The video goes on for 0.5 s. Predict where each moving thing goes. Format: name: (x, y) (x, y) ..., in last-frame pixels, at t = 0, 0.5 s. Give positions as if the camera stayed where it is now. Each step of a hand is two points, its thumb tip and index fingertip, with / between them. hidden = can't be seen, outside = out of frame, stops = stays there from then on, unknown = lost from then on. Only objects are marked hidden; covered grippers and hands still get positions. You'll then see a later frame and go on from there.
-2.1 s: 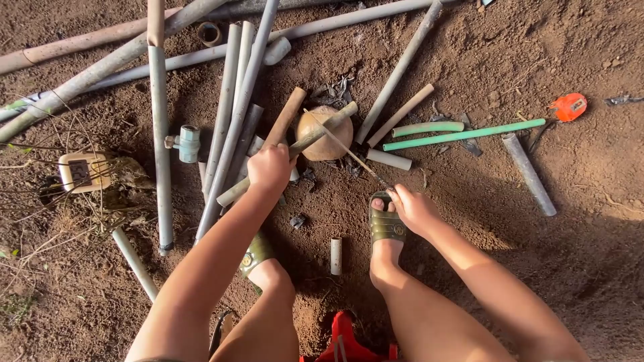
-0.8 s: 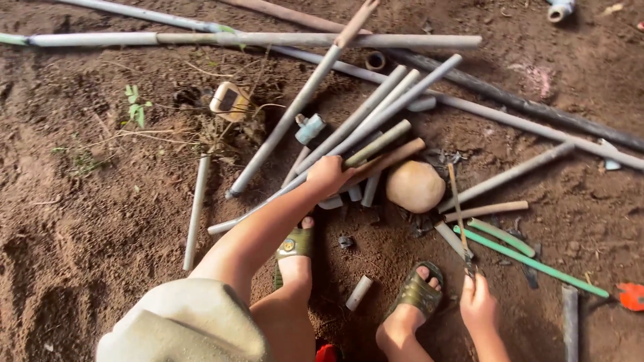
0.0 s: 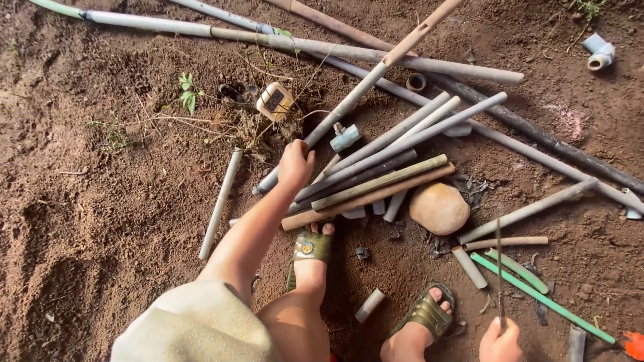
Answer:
hacksaw blade with taped handle: (500, 276) (525, 280)
left hand: (312, 152)/(307, 149) (277, 172)/(273, 163)
right hand: (497, 319)/(504, 324) (507, 323)/(521, 330)

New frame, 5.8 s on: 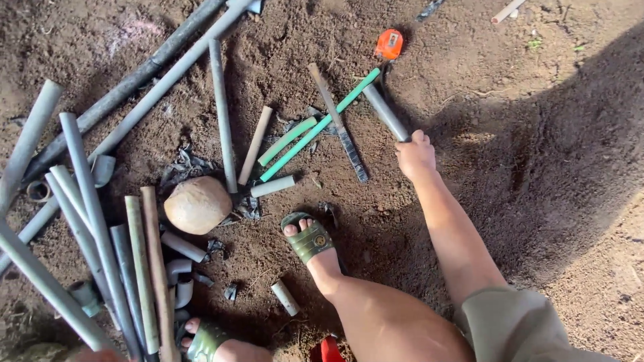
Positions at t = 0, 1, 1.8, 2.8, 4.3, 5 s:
short wide dark gray pipe: (391, 121) (225, 252) (166, 300) (171, 298) (154, 307) (106, 323)
medium weathered gray pipe: (222, 116) (222, 116) (222, 116) (212, 94) (275, 118) (275, 118)
gray pipe with wooden stick insert: (45, 282) (12, 330) stops
left hand: (102, 338)/(82, 358) (209, 256)/(220, 254) (166, 306)/(175, 293) (175, 307)/(180, 278) (162, 292)/(173, 296) (119, 325)/(108, 332)
right hand: (396, 155)/(397, 150) (260, 278)/(245, 238) (230, 175)/(244, 171) (182, 196)/(185, 192) (268, 165)/(275, 176) (293, 201)/(301, 193)

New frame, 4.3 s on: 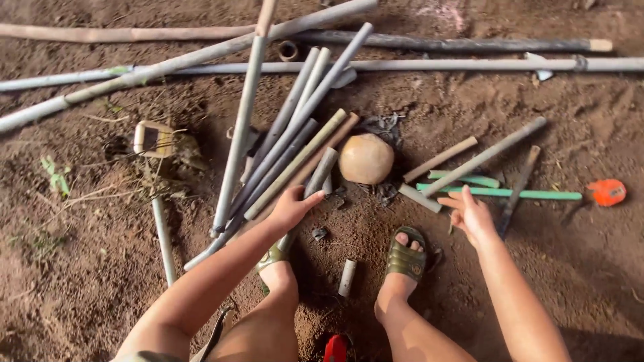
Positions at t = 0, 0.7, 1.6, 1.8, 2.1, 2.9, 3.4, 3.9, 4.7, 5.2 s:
short wide dark gray pipe: (307, 197) (251, 171) (218, 216) (218, 225) (210, 214) (218, 184) (235, 179) (316, 198) (359, 233) (357, 230)
medium smooth light gray pipe: (283, 116) (283, 116) (283, 116) (283, 116) (283, 116) (283, 120) (284, 117) (362, 114) (571, 179) (571, 171)
left hand: (329, 195)/(317, 202) (256, 180)/(244, 177) (237, 227)/(222, 212) (233, 220)/(224, 212) (226, 201)/(224, 205) (239, 182)/(222, 183) (258, 182)/(245, 184) (348, 211)/(332, 203) (380, 253)/(366, 242) (374, 248)/(360, 241)
right hand: (466, 187)/(449, 196) (441, 224)/(445, 224) (433, 237)/(434, 233) (436, 237)/(436, 235) (440, 236)/(440, 234) (441, 237)/(447, 233) (449, 236)/(451, 236) (434, 198)/(430, 191) (557, 171)/(557, 175) (551, 162)/(557, 166)

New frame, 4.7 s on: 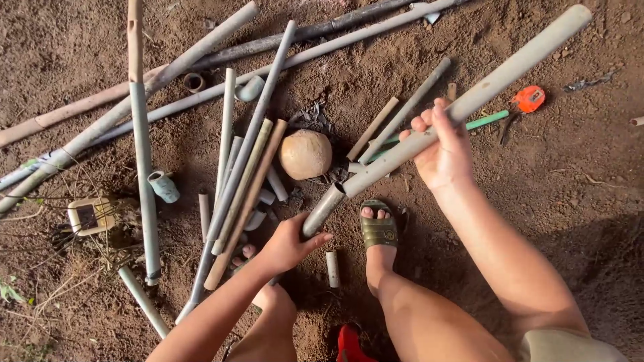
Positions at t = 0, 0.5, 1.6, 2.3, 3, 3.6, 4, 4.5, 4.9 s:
short wide dark gray pipe: (307, 227) (302, 225) (304, 219) (276, 222) (171, 256) (173, 271) (131, 271) (215, 236) (280, 219)
medium smooth light gray pipe: (463, 106) (459, 99) (454, 105) (450, 100) (397, 160) (306, 158) (281, 153) stops
dirty black pipe: (227, 176) (227, 176) (227, 176) (227, 176) (227, 176) (225, 205) (199, 214) (292, 138) (422, 125)
left hand: (331, 237)/(318, 233) (323, 236)/(310, 234) (318, 230)/(304, 217) (291, 226)/(280, 227) (180, 261)/(178, 261) (192, 278)/(184, 274) (159, 271)/(152, 269) (234, 249)/(221, 234) (304, 233)/(281, 221)
right hand: (435, 106)/(438, 109) (427, 100)/(434, 101) (431, 100)/(434, 103) (402, 130)/(407, 126) (369, 166)/(370, 166) (278, 181)/(291, 150) (274, 184)/(288, 161) (291, 195)/(283, 181) (394, 139)/(388, 141)

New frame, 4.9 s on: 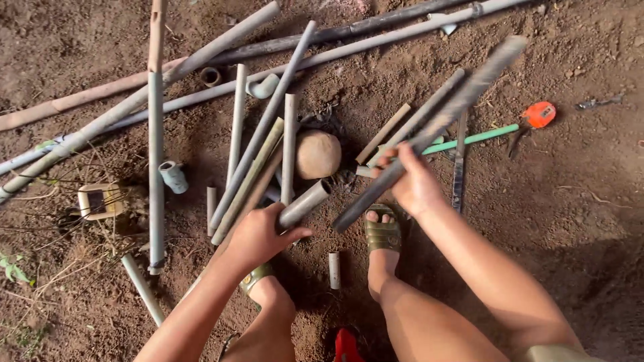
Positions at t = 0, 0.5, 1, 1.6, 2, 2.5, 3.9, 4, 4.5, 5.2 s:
short wide dark gray pipe: (287, 218) (301, 218) (302, 215) (301, 214) (297, 214) (298, 215) (300, 217) stops
dirty black pipe: (431, 134) (482, 124) (486, 124) (487, 123) (481, 127) (476, 129) (471, 135) (472, 135) (478, 132) (410, 159)
left hand: (310, 234)/(287, 221) (316, 218)/(304, 218) (316, 216)/(305, 214) (318, 219)/(303, 209) (317, 219)/(300, 206) (318, 222)/(302, 209) (319, 224)/(303, 213) (320, 225)/(304, 213) (322, 222)/(306, 214) (324, 228)/(308, 224)
right hand: (404, 145)/(398, 147) (467, 123)/(454, 121) (468, 121)/(456, 120) (468, 121)/(457, 121) (461, 124)/(452, 127) (457, 125)/(450, 129) (450, 131)/(445, 135) (450, 131)/(445, 135) (457, 128)/(449, 133) (379, 173)/(371, 171)

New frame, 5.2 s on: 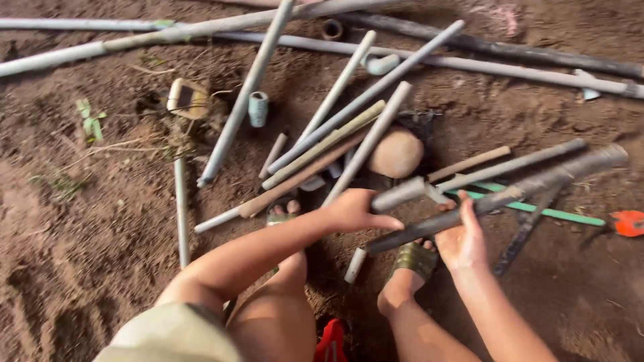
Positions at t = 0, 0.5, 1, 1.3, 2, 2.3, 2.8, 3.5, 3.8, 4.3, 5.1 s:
short wide dark gray pipe: (375, 204) (344, 215) (290, 170) (280, 150) (264, 141) stops
dirty black pipe: (495, 201) (392, 190) (328, 149) (305, 112) (297, 103) stops
short pale gray-green pipe: (182, 212) (182, 212) (182, 212) (182, 212) (182, 212) (179, 207) (190, 214) (245, 184) (216, 144) (333, 168) (391, 218)
left hand: (400, 227)/(377, 213) (345, 240)/(340, 218) (300, 183)/(297, 171) (290, 158)/(280, 139) (234, 183)/(228, 189) (172, 212)/(170, 218) (188, 222)/(188, 227) (238, 221)/(231, 200) (213, 151)/(228, 130) (318, 191)/(317, 166) (406, 199)/(405, 197)
right hand: (470, 201)/(460, 195) (384, 222)/(365, 214) (384, 218)/(377, 208) (391, 223)/(380, 218) (421, 217)/(412, 216) (406, 214)/(395, 215) (394, 209)/(383, 209) (422, 216)/(408, 216) (441, 218)/(427, 216) (455, 219)/(443, 219) (413, 235)/(406, 225)

